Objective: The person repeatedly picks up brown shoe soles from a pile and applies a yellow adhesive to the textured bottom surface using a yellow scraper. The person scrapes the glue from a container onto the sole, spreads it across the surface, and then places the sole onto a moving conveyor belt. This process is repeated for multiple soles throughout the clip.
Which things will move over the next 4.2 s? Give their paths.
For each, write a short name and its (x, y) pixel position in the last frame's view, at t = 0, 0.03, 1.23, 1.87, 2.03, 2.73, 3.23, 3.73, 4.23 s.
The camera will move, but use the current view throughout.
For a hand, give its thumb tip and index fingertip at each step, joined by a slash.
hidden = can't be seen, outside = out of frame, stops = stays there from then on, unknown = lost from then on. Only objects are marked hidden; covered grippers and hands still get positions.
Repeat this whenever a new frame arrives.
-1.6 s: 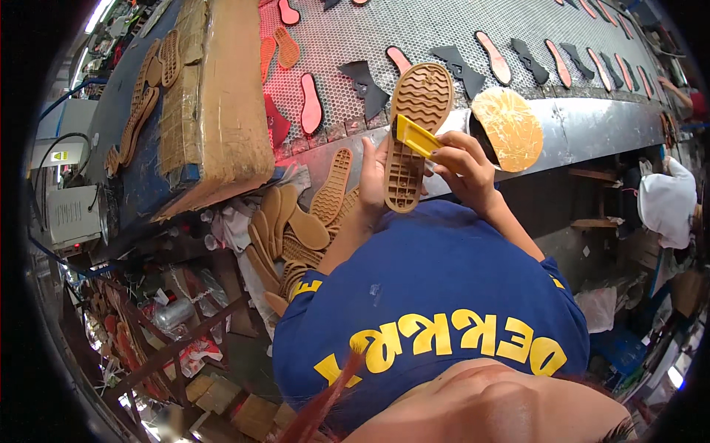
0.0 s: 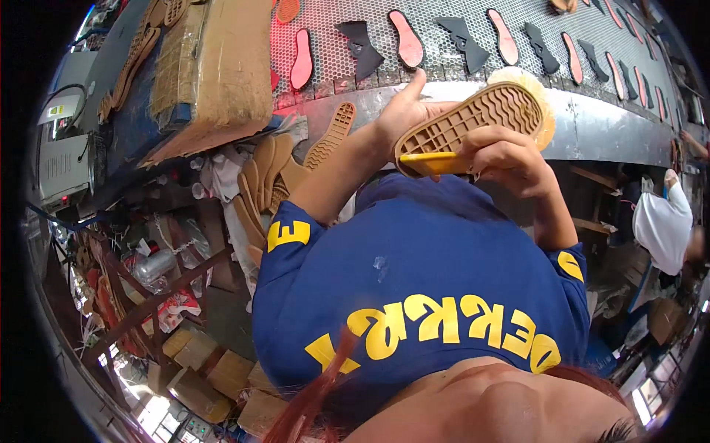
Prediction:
yellow glue scraper: (433, 163) (433, 163) (487, 115) (477, 93) (470, 86) (457, 86) (433, 99) (391, 118) (381, 131)
brown rubber shoe sole: (468, 127) (469, 129) (389, 90) (419, 100) (428, 102) (433, 106) (403, 102) (399, 94) (404, 103)
left hand: (419, 69)/(480, 112) (422, 72)/(480, 117) (385, 112)/(358, 71) (404, 127)/(389, 73) (410, 127)/(407, 70) (418, 134)/(416, 79) (429, 116)/(406, 67) (428, 107)/(397, 67) (431, 113)/(412, 78)
right hand: (479, 176)/(475, 166) (481, 176)/(476, 167) (490, 123)/(490, 116) (482, 127)/(491, 107) (467, 117)/(480, 99) (458, 124)/(472, 104) (439, 139)/(453, 113) (399, 168)/(413, 135) (404, 183)/(409, 147)

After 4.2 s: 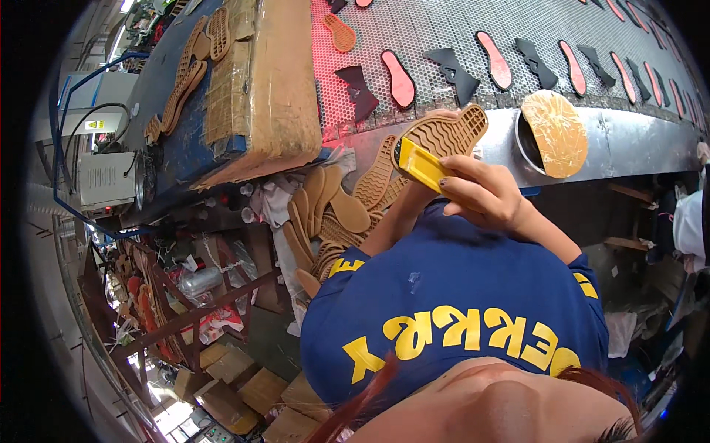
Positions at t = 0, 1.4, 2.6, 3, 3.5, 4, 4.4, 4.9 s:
yellow glue scraper: (423, 166) (414, 164) (533, 138) (529, 136) (544, 137) (536, 145) (528, 145) (530, 135)
brown rubber shoe sole: (442, 141) (404, 152) (354, 50) (334, 46) stops
brown rubber shoe sole: (375, 174) (375, 174) (375, 174) (375, 174) (381, 161) (389, 144) (402, 130) (414, 103)
left hand: (468, 146)/(449, 112) (371, 109)/(426, 92) (339, 49)/(356, 41) (407, 117)/(383, 103) (386, 192)/(360, 168) (383, 151)/(383, 130) (404, 151)/(398, 149) (395, 119)/(417, 111)
right hand: (445, 212)/(448, 180) (439, 171)/(430, 167) (548, 142)/(547, 134) (542, 141)/(541, 132) (554, 137)/(554, 131) (533, 154)/(532, 147) (530, 149)/(529, 144) (546, 139)/(541, 134)

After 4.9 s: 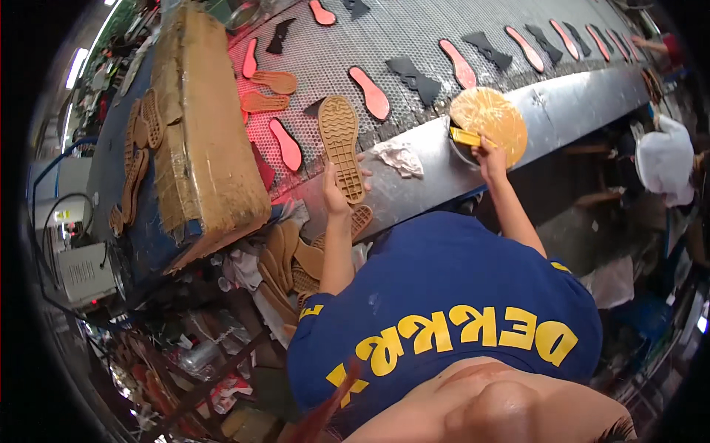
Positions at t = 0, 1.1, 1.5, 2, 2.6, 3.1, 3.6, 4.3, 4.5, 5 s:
yellow glue scraper: (467, 137) (429, 109) (410, 133) (392, 192) (391, 202) (397, 206) (463, 120) (466, 153) (462, 147) (461, 138)
brown rubber shoe sole: (342, 146) (390, 154) (378, 163) (356, 176) (354, 180) (373, 182) (333, 173) (307, 189) (313, 190) (321, 191)
left hand: (329, 165)/(349, 151) (368, 177)/(404, 159) (352, 173)/(399, 157) (346, 163)/(388, 150) (340, 162)/(392, 151) (340, 162)/(397, 150) (344, 163)/(376, 150) (374, 180)/(342, 151) (371, 179)/(340, 151) (368, 171)/(333, 148)
right hand: (483, 136)/(478, 132) (439, 141)/(442, 124) (425, 166)/(426, 149) (415, 217)/(412, 199) (417, 221)/(413, 205) (429, 213)/(427, 204) (487, 126)/(475, 115) (468, 154)/(466, 149) (465, 153)/(463, 146) (472, 137)/(467, 131)

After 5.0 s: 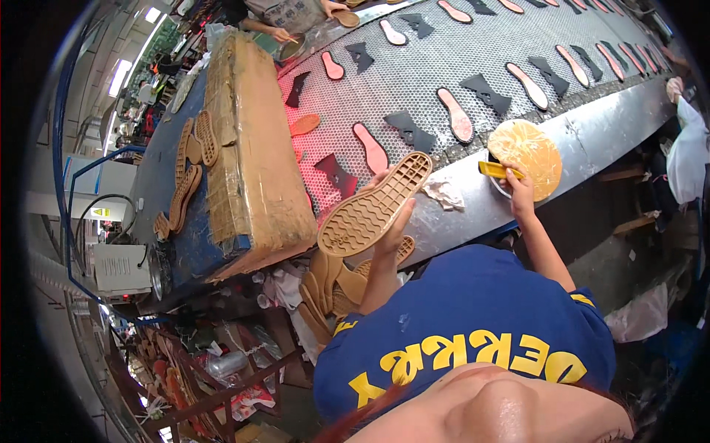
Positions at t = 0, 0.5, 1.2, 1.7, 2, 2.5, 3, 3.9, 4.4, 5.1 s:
yellow glue scraper: (498, 171) (448, 172) (431, 172) (423, 181) (416, 190) (402, 206) (388, 218) (400, 211) (447, 163) (408, 157)
brown rubber shoe sole: (375, 206) (381, 205) (387, 211) (387, 209) (386, 206) (393, 197) (402, 193) (408, 201) (375, 199) (392, 213)
left hand: (411, 202)/(379, 180) (418, 194)/(383, 178) (427, 204)/(390, 185) (430, 201)/(388, 178) (421, 199)/(386, 179) (424, 179)/(393, 164) (434, 182)/(409, 157) (436, 207)/(423, 174) (350, 193)/(390, 166) (353, 207)/(405, 190)
right hand: (508, 170)/(504, 164) (458, 207)/(463, 180) (442, 203)/(446, 180) (437, 211)/(440, 188) (430, 220)/(433, 196) (413, 238)/(417, 213) (407, 254)/(408, 227) (433, 239)/(428, 224) (463, 155)/(458, 143) (432, 161)/(423, 150)

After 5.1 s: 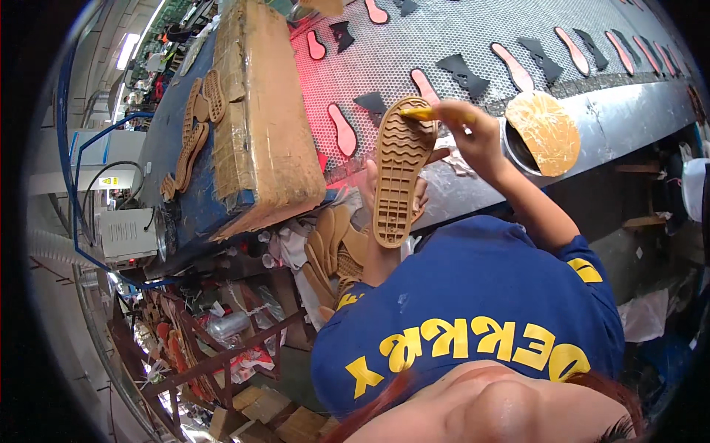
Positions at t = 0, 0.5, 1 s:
yellow glue scraper: (420, 112) (409, 138) (407, 202)
left hand: (361, 161)/(416, 146) (378, 151)/(421, 141) (385, 143)/(427, 121)
right hand: (445, 117)/(436, 105) (427, 145)/(415, 136) (432, 204)/(422, 199)

